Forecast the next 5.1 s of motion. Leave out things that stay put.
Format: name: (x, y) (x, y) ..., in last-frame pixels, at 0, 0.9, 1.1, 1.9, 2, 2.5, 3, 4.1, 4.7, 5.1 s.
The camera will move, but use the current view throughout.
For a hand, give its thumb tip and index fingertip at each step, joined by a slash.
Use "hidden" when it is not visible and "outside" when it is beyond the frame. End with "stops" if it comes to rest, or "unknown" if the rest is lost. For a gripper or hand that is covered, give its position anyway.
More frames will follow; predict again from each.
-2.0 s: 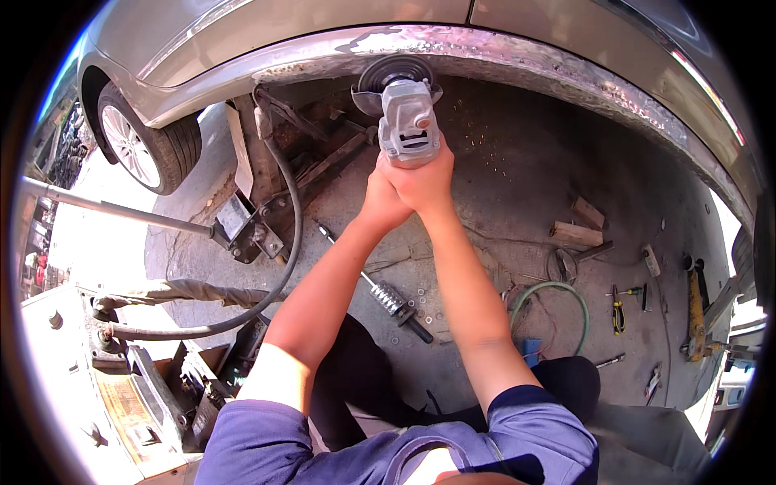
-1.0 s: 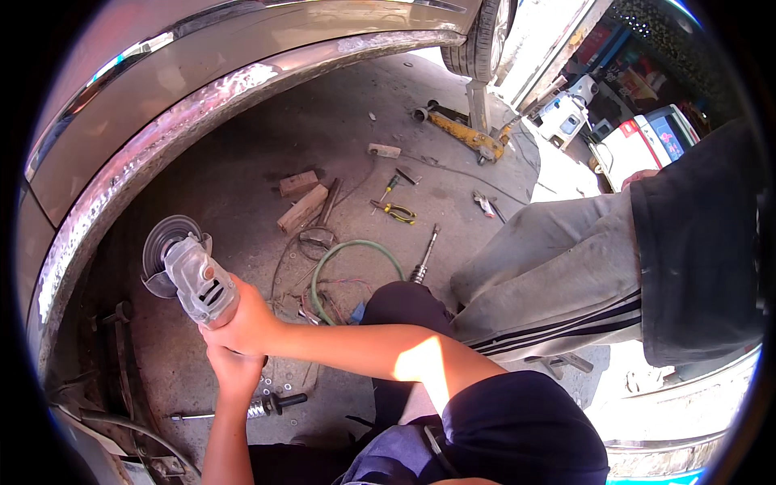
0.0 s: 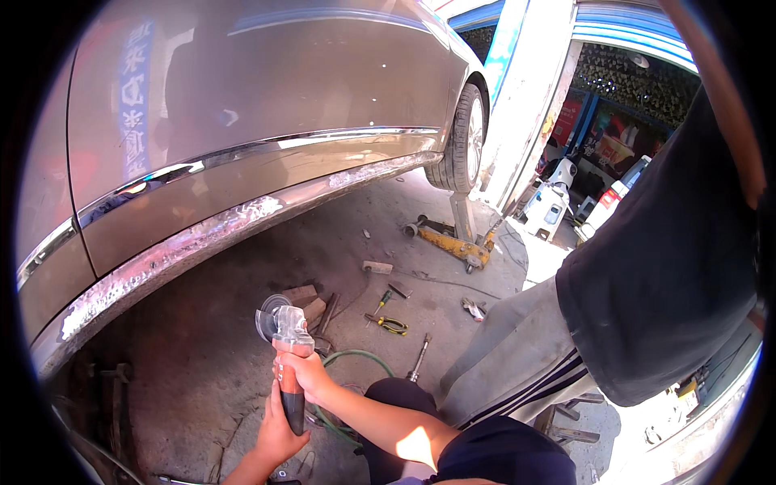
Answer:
orange and silver angle grinder: (291, 349) (140, 373) (132, 364) (147, 350) (146, 347) (159, 335) (139, 355) (176, 356) (160, 337) (172, 334)
left hand: (310, 432)/(270, 382) (188, 402)/(166, 387) (182, 396)/(161, 379) (192, 385)/(169, 367) (192, 387)/(169, 368) (186, 382)/(158, 366) (170, 383)/(146, 373) (186, 403)/(162, 387) (171, 386)/(145, 367) (184, 380)/(156, 365)
right hand: (278, 357)/(272, 343) (140, 407)/(138, 378) (133, 398)/(133, 368) (143, 388)/(143, 352) (142, 389)/(142, 353) (144, 378)/(144, 346) (137, 382)/(132, 351) (169, 379)/(161, 355) (149, 364)/(144, 337) (160, 357)/(155, 336)

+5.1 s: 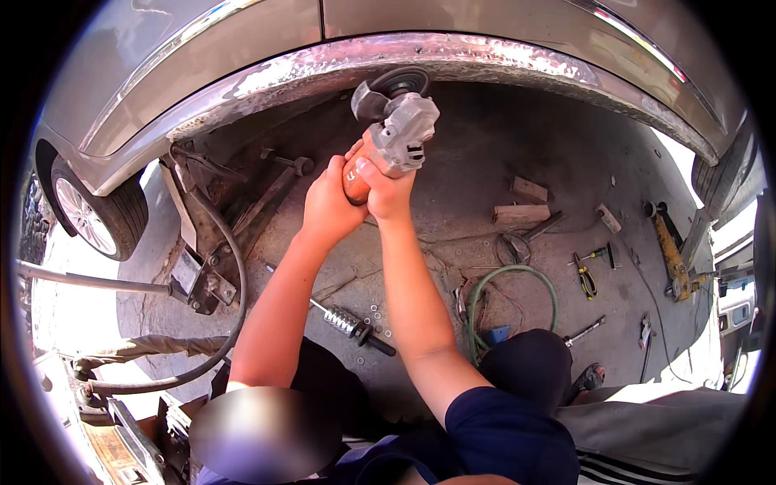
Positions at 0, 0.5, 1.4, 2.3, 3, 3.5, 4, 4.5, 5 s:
orange and silver angle grinder: (390, 143) (373, 142) (391, 141) (344, 135) (360, 148) (374, 159) (366, 155) (346, 148) (303, 161)
left hand: (371, 195)/(349, 165) (370, 207)/(347, 182) (372, 197)/(350, 168) (381, 204)/(358, 163) (355, 203)/(335, 177) (355, 202)/(338, 177) (337, 198)/(321, 174) (326, 193)/(310, 170) (329, 206)/(309, 185)
right hand: (362, 157)/(368, 133) (352, 167)/(357, 143) (359, 160)/(368, 132) (324, 166)/(350, 136) (316, 175)/(329, 149) (342, 174)/(352, 150) (330, 177)/(341, 149) (312, 169)/(324, 143) (283, 191)/(296, 167)

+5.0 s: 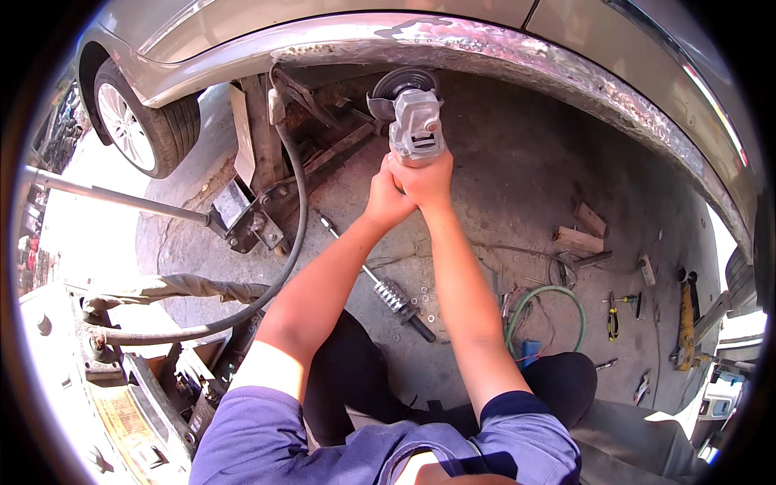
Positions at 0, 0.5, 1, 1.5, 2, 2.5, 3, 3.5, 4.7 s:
orange and silver angle grinder: (415, 131) (476, 147) (484, 163) (370, 179) (358, 175) (363, 187) (445, 166) (471, 129) (432, 125)
thin black power cord: (503, 247) (503, 247) (503, 247) (503, 247) (485, 255) (466, 231) (467, 266) stops
left hand: (426, 185)/(410, 156) (463, 205)/(442, 173) (416, 218)/(420, 181) (342, 232)/(330, 191) (353, 241)/(332, 203) (335, 246)/(321, 214) (385, 213)/(384, 174) (398, 172)/(404, 132) (343, 177)/(352, 129)
right hand: (389, 156)/(408, 135) (450, 167)/(454, 143) (488, 174)/(469, 144) (373, 225)/(362, 191) (465, 247)/(465, 259) (459, 229)/(463, 220) (446, 168)/(421, 141) (475, 128)/(455, 108) (433, 123)/(405, 105)

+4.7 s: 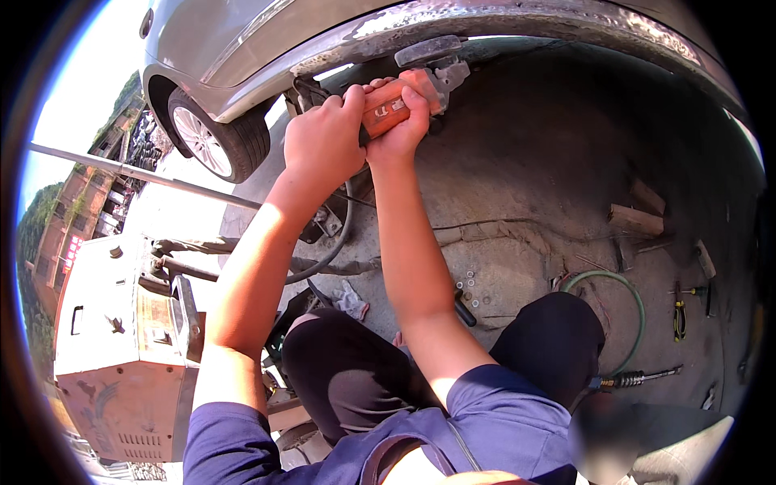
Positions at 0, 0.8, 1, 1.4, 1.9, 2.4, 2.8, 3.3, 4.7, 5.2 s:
orange and silver angle grinder: (412, 92) (370, 95) (361, 96) (389, 102) (408, 98) (393, 104) (404, 99) (434, 94) (476, 85) (475, 109)
left hand: (350, 144)/(348, 106) (314, 137)/(315, 105) (313, 135)/(312, 105) (365, 151)/(355, 118) (400, 148)/(392, 118) (399, 149)/(386, 122) (409, 145)/(399, 118) (428, 143)/(417, 112) (468, 156)/(465, 116) (478, 190)/(479, 150)
right hand: (408, 89)/(386, 81) (367, 90)/(353, 85) (358, 90)/(347, 87) (362, 108)/(374, 90) (374, 115)/(384, 97) (368, 120)/(374, 102) (377, 115)/(385, 99) (400, 110)/(408, 94) (426, 101)/(447, 88) (440, 126)/(450, 104)

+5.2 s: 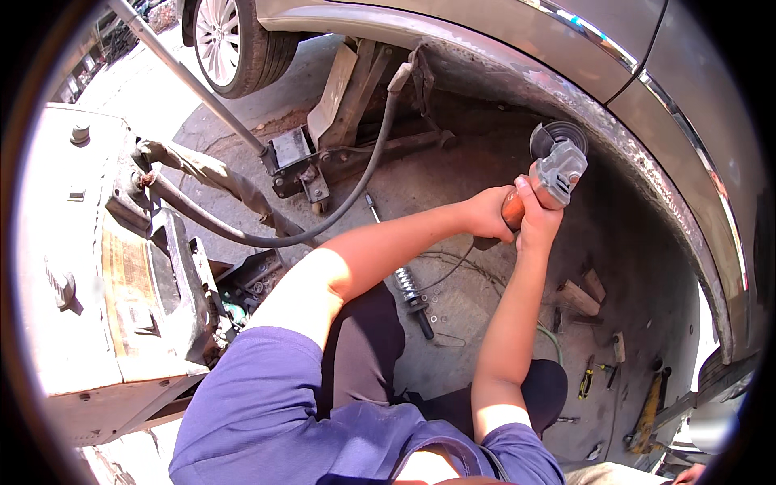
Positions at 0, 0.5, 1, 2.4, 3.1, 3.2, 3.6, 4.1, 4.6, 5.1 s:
orange and silver angle grinder: (546, 184) (556, 235) (573, 254) (556, 247) (523, 164) (497, 145) (486, 124) (489, 133) (473, 119) (481, 120)
welding ground clamp with thick cable: (416, 73) (416, 73) (430, 78) hidden (402, 211) stops
left hand: (508, 242)/(520, 209) (473, 193)/(460, 159) (473, 111)/(451, 111) (400, 179)/(397, 187) (506, 220)/(495, 187) (503, 210)/(491, 178) (504, 196)/(494, 167) (510, 197)/(502, 166) (503, 185)/(497, 160) (508, 181)/(502, 157)
right hand: (517, 182)/(532, 170) (547, 228)/(563, 215) (564, 245)/(580, 230) (536, 245)/(554, 227) (491, 168)/(508, 157) (471, 157)/(495, 148) (461, 136)/(490, 131) (468, 144)/(497, 137) (454, 134)/(484, 124) (461, 134)/(491, 123)

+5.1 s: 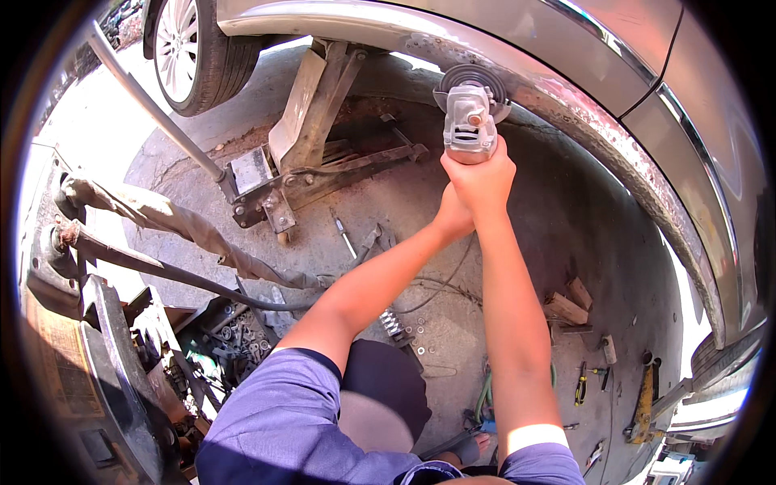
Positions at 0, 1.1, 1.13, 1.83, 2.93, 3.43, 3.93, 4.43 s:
orange and silver angle grinder: (469, 133) (444, 112) (452, 117) (435, 98) (442, 107) (433, 101) (423, 93) (403, 92)
left hand: (499, 201)/(491, 175) (485, 194)/(474, 172) (483, 193)/(472, 172) (483, 187)/(466, 160) (477, 190)/(459, 160) (467, 185)/(449, 159) (469, 181)/(447, 155) (462, 177)/(439, 157)
right hand: (448, 151)/(481, 137) (428, 142)/(458, 130) (429, 141)/(459, 130) (416, 128)/(452, 116) (413, 131)/(446, 121) (405, 128)/(441, 119) (398, 121)/(434, 114) (386, 125)/(418, 117)

